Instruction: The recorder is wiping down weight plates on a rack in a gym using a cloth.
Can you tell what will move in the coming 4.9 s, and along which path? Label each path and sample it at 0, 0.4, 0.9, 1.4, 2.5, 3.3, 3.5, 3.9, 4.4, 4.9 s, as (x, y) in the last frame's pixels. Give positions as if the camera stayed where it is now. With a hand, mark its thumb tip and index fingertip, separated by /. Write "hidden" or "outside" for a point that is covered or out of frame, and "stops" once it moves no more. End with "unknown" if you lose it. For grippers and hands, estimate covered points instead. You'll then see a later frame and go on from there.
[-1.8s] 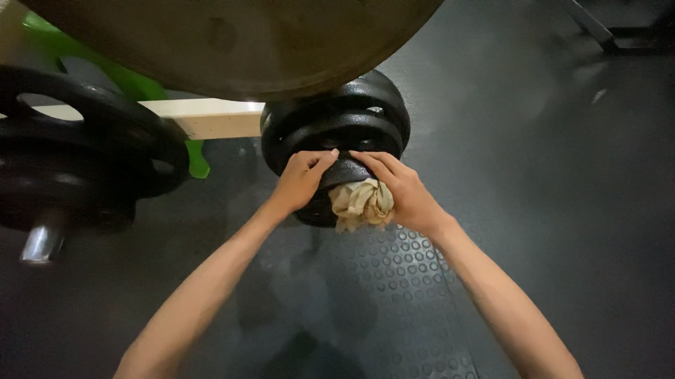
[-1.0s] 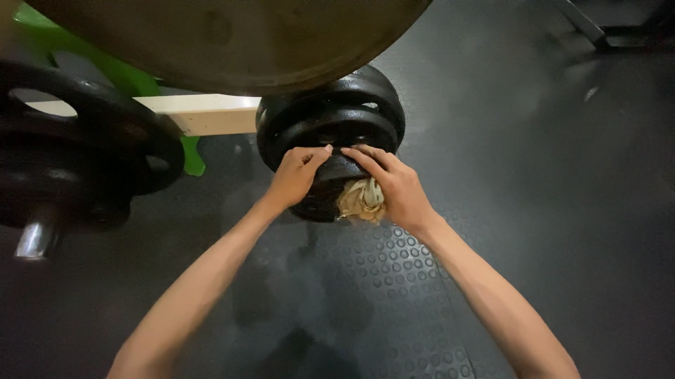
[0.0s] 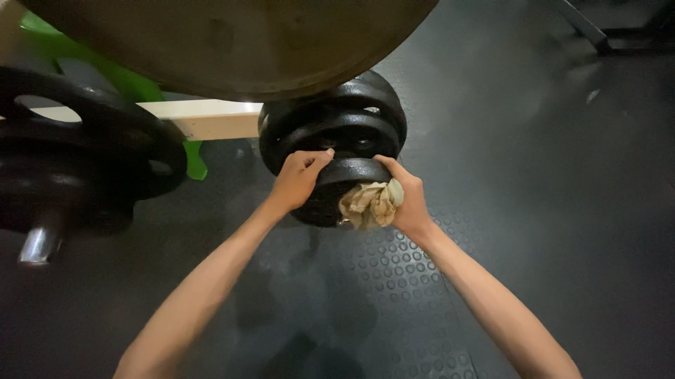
beige cleaning cloth: (370, 204) (383, 208) (379, 207) (373, 206) (378, 210) (377, 201) (375, 201) (389, 201) (388, 201) (380, 210)
left hand: (327, 151)/(332, 173) (325, 150)/(323, 179) (320, 155)/(330, 170) (297, 159)/(315, 163) (354, 195)/(352, 156) (349, 184)/(352, 154) (346, 182)/(349, 154) (338, 173)/(342, 156) (334, 171)/(338, 159) (333, 172)/(335, 160)
right hand: (364, 192)/(371, 159) (366, 197)/(377, 155) (365, 205)/(372, 153) (366, 202)/(366, 158) (364, 221)/(377, 187) (365, 199)/(355, 153) (362, 194)/(352, 151) (380, 192)/(370, 152) (370, 183)/(405, 149) (372, 191)/(396, 196)

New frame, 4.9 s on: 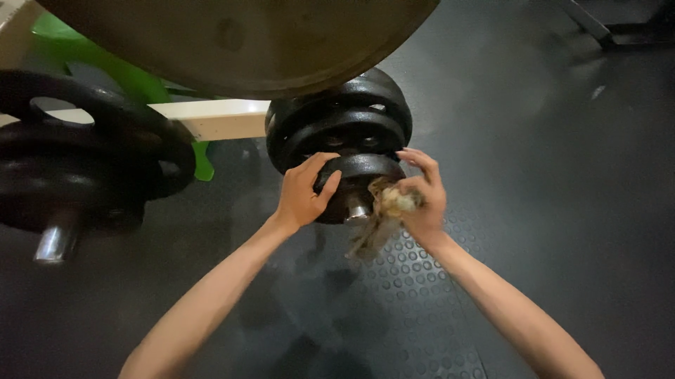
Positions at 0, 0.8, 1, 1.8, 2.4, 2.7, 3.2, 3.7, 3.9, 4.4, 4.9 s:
left hand: (338, 172)/(341, 160) (336, 174)/(338, 159) (336, 174)/(337, 159) (331, 174)/(333, 160) (330, 173)/(332, 160) (330, 174)/(332, 160) (328, 174)/(331, 160) (328, 175)/(330, 163) (328, 174)/(331, 163) (328, 174)/(331, 164) (322, 174)/(328, 164)
right hand: (378, 191)/(402, 196) (383, 194)/(400, 178) (382, 194)/(392, 147) (374, 187)/(379, 152) (376, 182)/(376, 162) (372, 187)/(378, 175) (372, 185)/(374, 181) (368, 182)/(373, 176) (368, 181)/(374, 176) (371, 183)/(373, 166) (370, 187)/(370, 135)

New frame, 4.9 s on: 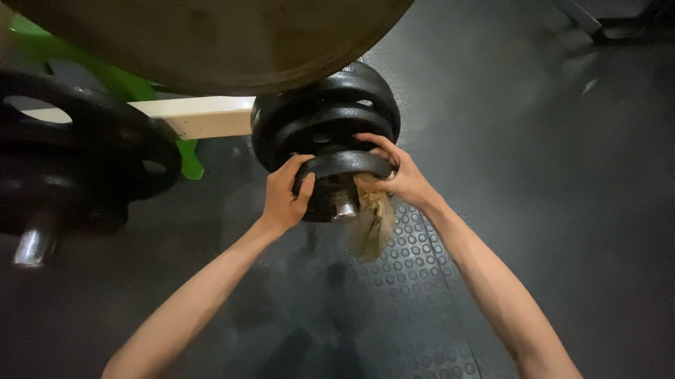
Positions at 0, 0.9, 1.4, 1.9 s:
right hand: (359, 184)/(357, 131) (364, 180)/(369, 155) (355, 187)/(376, 154) (363, 177)/(364, 160)

